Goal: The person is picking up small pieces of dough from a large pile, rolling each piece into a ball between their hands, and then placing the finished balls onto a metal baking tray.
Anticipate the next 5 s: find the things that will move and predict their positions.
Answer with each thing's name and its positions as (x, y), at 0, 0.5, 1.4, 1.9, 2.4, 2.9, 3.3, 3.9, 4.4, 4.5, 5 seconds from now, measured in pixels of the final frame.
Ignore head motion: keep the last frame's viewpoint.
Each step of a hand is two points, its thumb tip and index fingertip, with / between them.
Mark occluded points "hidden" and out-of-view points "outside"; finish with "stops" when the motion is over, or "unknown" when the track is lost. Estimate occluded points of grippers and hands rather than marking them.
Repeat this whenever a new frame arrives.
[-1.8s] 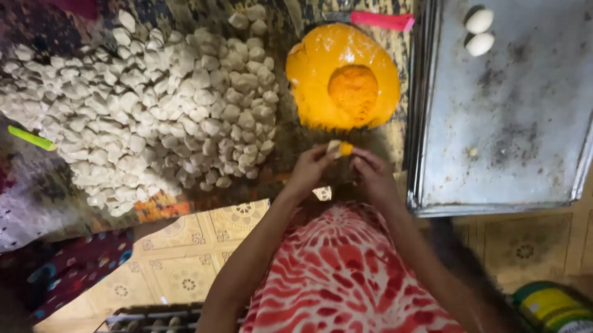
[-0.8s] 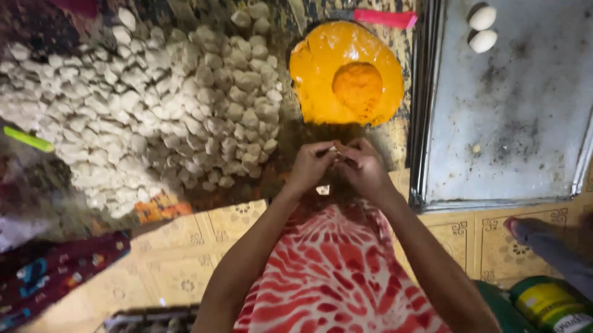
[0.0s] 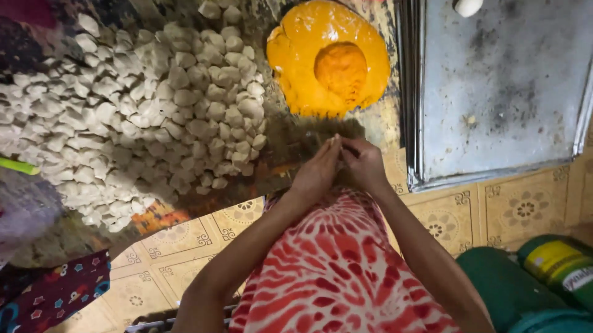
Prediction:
white dough piece: (336, 141) (350, 142) outside stops
white dough piece: (233, 15) (233, 15) (231, 5) (297, 155) (331, 130) (332, 144) (327, 149) (338, 144) (336, 140) (335, 144) (376, 131)
pinch of orange filling: hidden hidden hidden hidden (346, 129) (334, 147) (326, 153) hidden hidden hidden hidden
left hand: (337, 166)/(340, 136) (348, 139)/(344, 124) (241, 19)/(236, 18) (305, 163)/(301, 150) (339, 135)/(334, 126) (332, 149)/(330, 137) (329, 154)/(327, 141) (339, 149)/(343, 140) (342, 165)/(336, 135) (337, 152)/(331, 132) (371, 128)/(369, 117)
right hand: (340, 150)/(338, 142) (351, 148)/(353, 129) (446, 104)/(437, 106) (362, 108)/(370, 97) (355, 132)/(353, 130) (337, 149)/(338, 138) (329, 159)/(326, 140) (343, 148)/(339, 141) (338, 159)/(338, 150) (337, 148)/(338, 143) (376, 131)/(382, 118)

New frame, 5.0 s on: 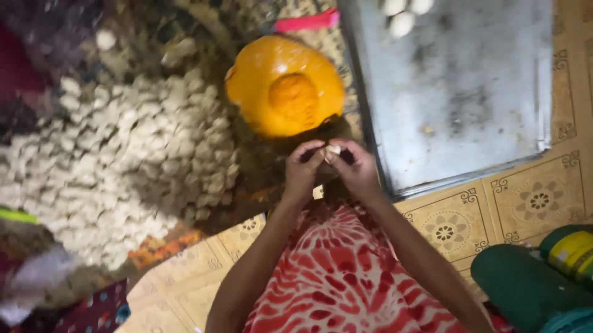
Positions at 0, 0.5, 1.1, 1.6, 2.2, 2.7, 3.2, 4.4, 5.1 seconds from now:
white dough piece: (333, 152) (416, 18) (421, 23) stops
white dough piece: hidden hidden (221, 125) (279, 184) (305, 155) (288, 167) (299, 164) (311, 165) (394, 100)
pinch of orange filling: hidden hidden hidden hidden (304, 156) (284, 171) (295, 168) hidden hidden
left hand: (325, 151)/(323, 140) (312, 146)/(315, 135) (221, 123)/(216, 117) (286, 192)/(281, 174) (308, 169)/(306, 156) (289, 179)/(281, 163) (301, 176)/(293, 154) (313, 178)/(303, 157) (378, 116)/(379, 99)
right hand: (326, 155)/(330, 142) (417, 14)/(420, 6) (342, 148)/(340, 150) (325, 123)/(331, 117) (315, 171)/(306, 162) (288, 184)/(298, 160) (298, 171)/(295, 155) (308, 169)/(306, 165) (392, 99)/(388, 98)

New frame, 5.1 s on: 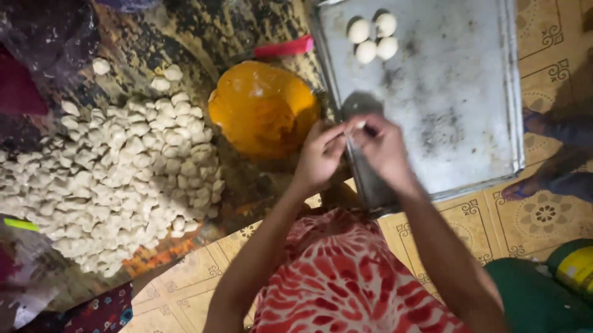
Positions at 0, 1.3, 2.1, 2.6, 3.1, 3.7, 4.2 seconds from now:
white dough piece: (359, 125) (397, 25) stops
white dough piece: (172, 72) (172, 72) (248, 211) (277, 178) (272, 171) (268, 186) (283, 184)
pinch of orange filling: hidden hidden hidden (284, 179) (263, 175) (252, 196) hidden
left hand: (343, 140)/(343, 124) (192, 59)/(183, 49) (237, 221)/(239, 208) (273, 187)/(269, 179) (261, 180)/(257, 173) (256, 197)/(257, 185) (275, 188)/(278, 180)
right hand: (353, 126)/(349, 125) (442, 99)/(433, 113) (286, 150)/(289, 143) (285, 177)/(287, 178) (268, 198)/(256, 205) (251, 199)/(251, 186) (280, 194)/(274, 183)

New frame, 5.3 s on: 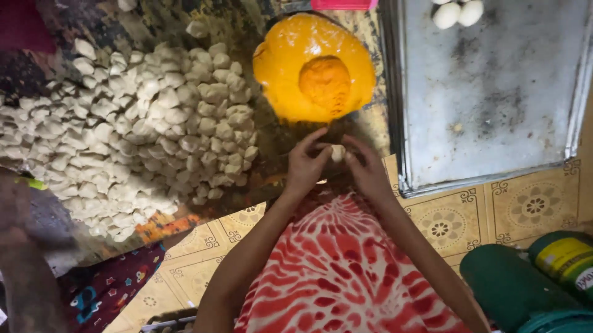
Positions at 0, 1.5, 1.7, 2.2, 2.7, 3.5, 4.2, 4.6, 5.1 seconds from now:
white dough piece: (337, 153) (491, 9) stops
white dough piece: (197, 29) (284, 153) (308, 175) (331, 135) (323, 153) (326, 148) (331, 149) (347, 149) outside
pinch of orange filling: hidden hidden hidden (340, 130) (318, 160) hidden hidden hidden hidden
left hand: (330, 151)/(326, 129) (287, 163)/(283, 147) (312, 178)/(309, 171) (335, 142)/(335, 133) (321, 175)/(319, 148) (330, 154)/(331, 144) (331, 159)/(325, 134) (345, 145)/(343, 135) (478, 50)/(475, 27)
right hand: (347, 155)/(345, 137) (353, 111)/(359, 100) (353, 108)/(357, 103) (347, 143)/(343, 134) (319, 161)/(320, 153) (333, 162)/(328, 148) (329, 154)/(330, 150) (350, 153)/(351, 133) outside

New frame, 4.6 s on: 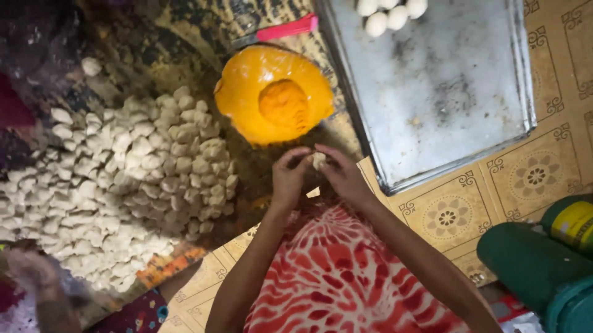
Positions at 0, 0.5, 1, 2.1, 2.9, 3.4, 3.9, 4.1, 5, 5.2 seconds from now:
white dough piece: (319, 161) outside stops
white dough piece: (91, 66) (91, 66) (91, 66) (134, 72) (298, 154) (286, 163) (283, 161) (282, 161) (285, 174) (292, 174)
white dough ball: (367, 6) (367, 6) outside (370, 9) stops
white dough ball: (376, 24) (376, 24) (386, 18) (379, 29) stops
pinch of orange filling: hidden hidden hidden hidden (308, 153) (286, 163) (286, 163) (288, 160) (286, 175) (292, 178)
left hand: (313, 158)/(309, 149) (403, 52)/(398, 31) (417, 19)/outside (136, 78)/(130, 75) (302, 163)/(298, 152) (298, 165)/(293, 152) (288, 167)/(282, 154) (296, 164)/(289, 157) (292, 176)/(289, 159) (292, 177)/(290, 159)
right hand: (316, 165)/(314, 147) outside outside (325, 153)/(325, 143) (315, 156)/(314, 156) (298, 174)/(286, 166) (296, 175)/(289, 161) (299, 175)/(287, 165) (290, 181)/(290, 170) (290, 181)/(291, 167)

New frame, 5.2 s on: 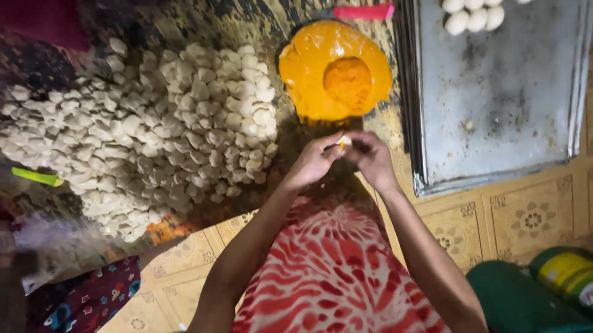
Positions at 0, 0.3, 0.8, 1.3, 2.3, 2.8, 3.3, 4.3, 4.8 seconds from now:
white dough piece: (344, 142) (341, 140) (351, 146) (352, 134) (482, 63) (527, 5) stops
white dough piece: hidden hidden hidden hidden hidden hidden (273, 124) (325, 132) (318, 154)
pinch of orange filling: hidden hidden hidden hidden hidden hidden hidden (326, 129) (319, 155)
left hand: (340, 146)/(341, 129) (348, 147)/(347, 129) (351, 146)/(355, 138) (358, 155)/(356, 130) (456, 93)/(465, 67) (332, 123)/(335, 116) (274, 133)/(266, 122) (329, 134)/(324, 129) (323, 158)/(320, 145)
right hand: (343, 146)/(347, 133) (347, 143)/(344, 137) (357, 145)/(353, 139) (352, 145)/(350, 138) (497, 59)/(502, 51) (561, 6)/outside (357, 136)/(358, 132) (340, 155)/(329, 143) (322, 160)/(324, 147)

